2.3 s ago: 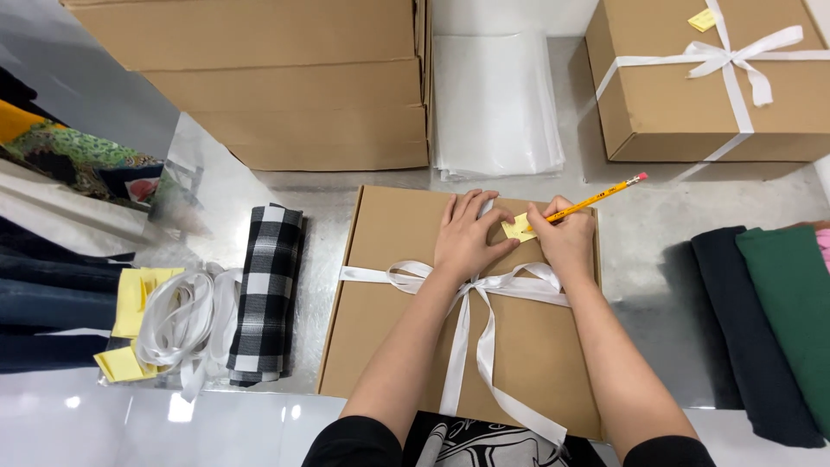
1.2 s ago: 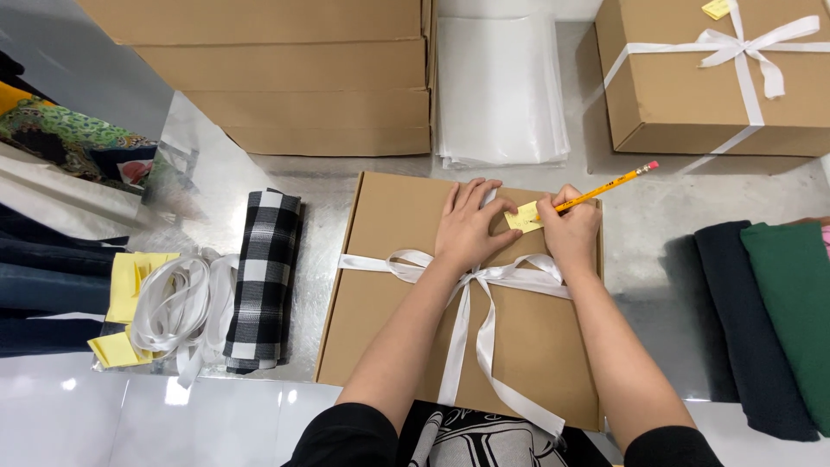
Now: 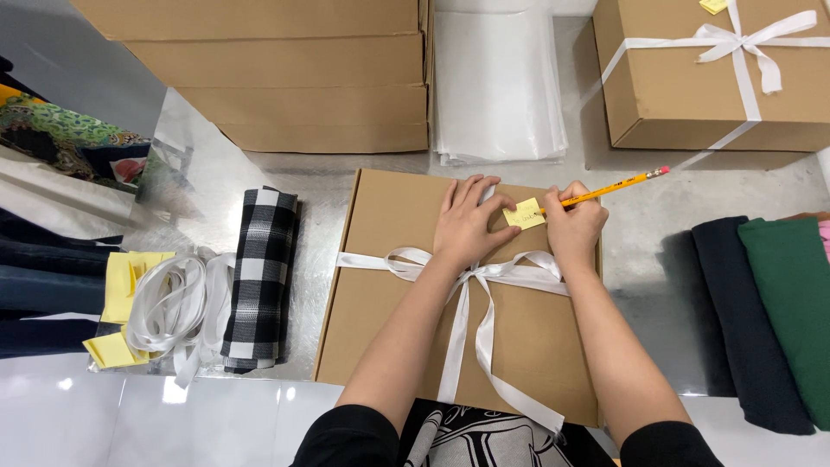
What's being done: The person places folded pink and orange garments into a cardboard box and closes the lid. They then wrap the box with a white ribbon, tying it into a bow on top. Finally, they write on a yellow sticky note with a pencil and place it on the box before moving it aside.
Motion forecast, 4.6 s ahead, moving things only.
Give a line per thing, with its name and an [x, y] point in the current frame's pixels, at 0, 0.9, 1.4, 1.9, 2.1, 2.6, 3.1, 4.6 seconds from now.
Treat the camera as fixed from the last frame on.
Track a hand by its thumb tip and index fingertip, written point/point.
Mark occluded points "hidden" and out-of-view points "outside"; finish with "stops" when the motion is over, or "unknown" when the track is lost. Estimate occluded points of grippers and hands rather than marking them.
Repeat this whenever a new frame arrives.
yellow pencil: [604, 191] [631, 197] [584, 224] [593, 229] [598, 231] [604, 230] [581, 236] [534, 229]
yellow sticky note: [524, 214] [524, 214] [524, 210] [528, 212] [529, 210] [486, 189] [461, 207] [460, 217]
left hand: [517, 231]/[511, 210] [516, 231]/[509, 198] [514, 230]/[505, 200] [514, 214]/[506, 196] [513, 212]/[505, 203] [467, 194]/[464, 176] [445, 212]/[449, 203] [455, 219]/[456, 205]
right hand: [558, 191]/[559, 207] [570, 178]/[569, 197] [541, 196]/[545, 184] [542, 206]/[548, 191] [544, 201]/[550, 188] [554, 194]/[563, 187] [539, 199]/[543, 194] [500, 200]/[507, 196]

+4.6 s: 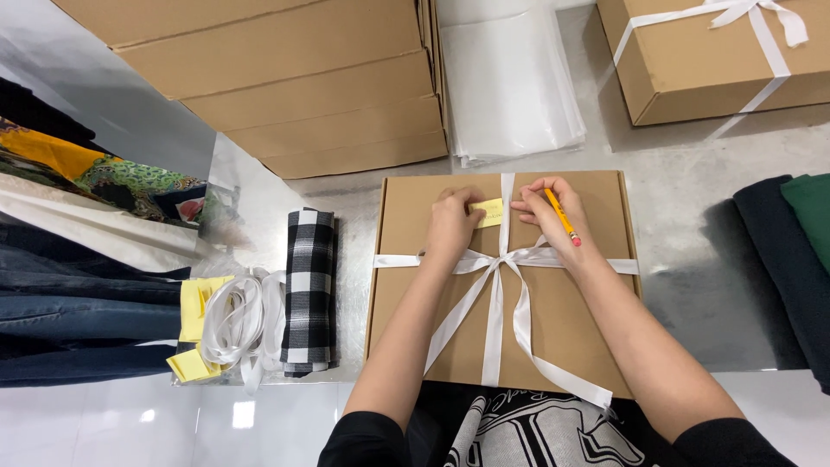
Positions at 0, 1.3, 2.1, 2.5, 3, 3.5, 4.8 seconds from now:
yellow pencil: [562, 214] [543, 184] [370, 202] [297, 181] [309, 180] [308, 178] [311, 173]
cardboard box with white ribbon bow: [502, 275] [502, 275] [502, 275] [502, 275] [502, 275] [502, 275] [506, 296]
left hand: [482, 216]/[482, 202] [482, 213]/[489, 192] [373, 200]/[381, 209] [301, 175]/[305, 187] [311, 172]/[312, 184] [310, 169]/[311, 183] [382, 337]/[378, 319]
right hand: [523, 191]/[530, 186] [526, 158]/[519, 157] [396, 220]/[394, 206] [261, 211]/[275, 236] unknown

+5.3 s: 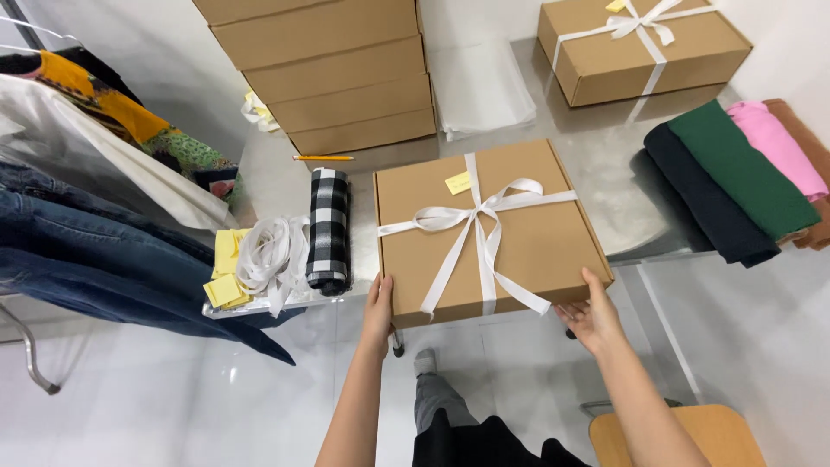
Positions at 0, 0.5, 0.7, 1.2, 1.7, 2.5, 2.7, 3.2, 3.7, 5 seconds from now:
cardboard box with white ribbon bow: [482, 227] [508, 233] [525, 194] [601, 72] [624, 17] [639, 22] [643, 14] stops
left hand: [392, 274]/[385, 276] [419, 294]/[427, 299] [430, 255]/[437, 258] [512, 101]/[518, 109] [575, 21]/[575, 28] [592, 25]/[570, 31] [586, 36]/[566, 39] [542, 153]/[534, 145] [519, 185]/[504, 173] [432, 179]/[423, 167]
right hand: [581, 265]/[588, 282] [630, 271]/[620, 272] [661, 235]/[648, 235] [738, 83]/[725, 96] outside/[732, 13] [749, 1]/[727, 53] [729, 31]/[718, 54] [611, 98]/[602, 101] [545, 175]/[535, 161] [521, 173]/[528, 158]

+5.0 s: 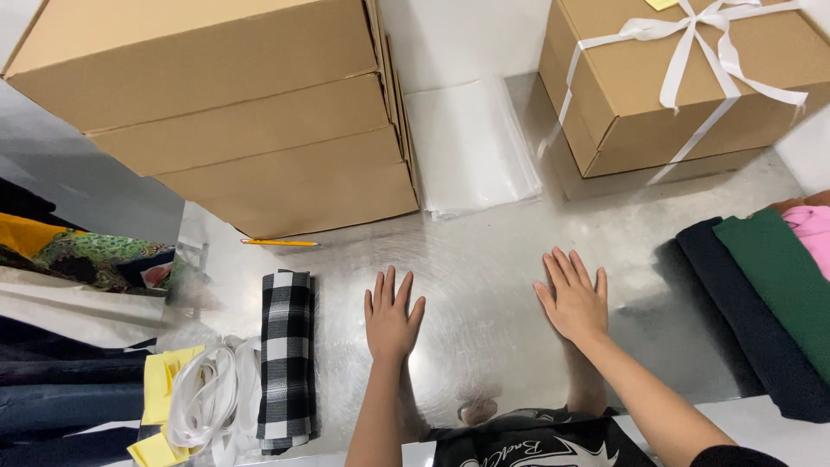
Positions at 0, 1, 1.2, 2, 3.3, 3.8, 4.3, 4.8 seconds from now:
clear plastic sheet: [469, 147] [469, 147] [469, 147] [475, 148] [523, 265] [520, 273] [581, 236] [533, 234]
left hand: [424, 298]/[411, 275] [424, 297]/[410, 274] [420, 295]/[405, 275] [417, 298]/[403, 277] [480, 288]/[478, 288] [469, 293]/[460, 293] [494, 211]/[506, 201] [507, 131]/[522, 98]
right hand: [538, 285]/[546, 260] [533, 274]/[541, 249] [524, 250]/[535, 221] [526, 200]/[533, 191] [508, 311]/[511, 285] [494, 299]/[494, 293] [637, 282]/[635, 270] [587, 330]/[581, 335]

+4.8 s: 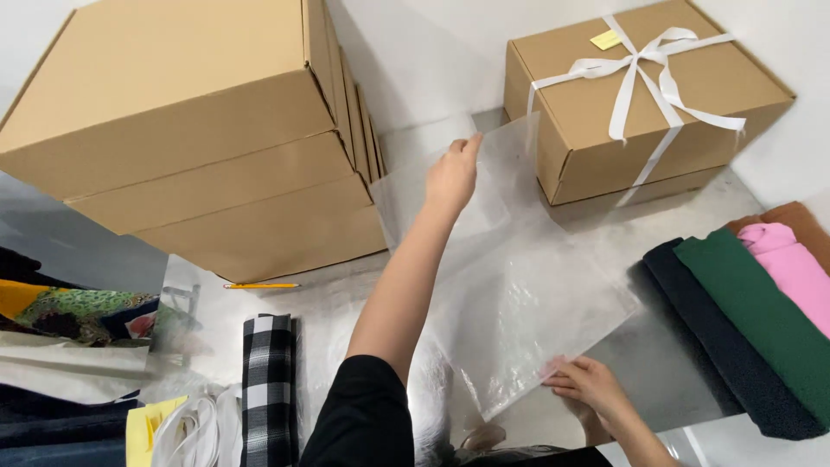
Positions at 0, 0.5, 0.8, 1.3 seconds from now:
clear plastic sheet: [499, 266] [507, 274] [502, 276] [521, 308]
left hand: [465, 171]/[475, 140] [451, 300]/[445, 277] [434, 341]/[431, 330] [461, 419]/[457, 408]
right hand: [560, 358]/[555, 364] [560, 346]/[556, 360] [560, 345]/[556, 360] [564, 391]/[561, 402]

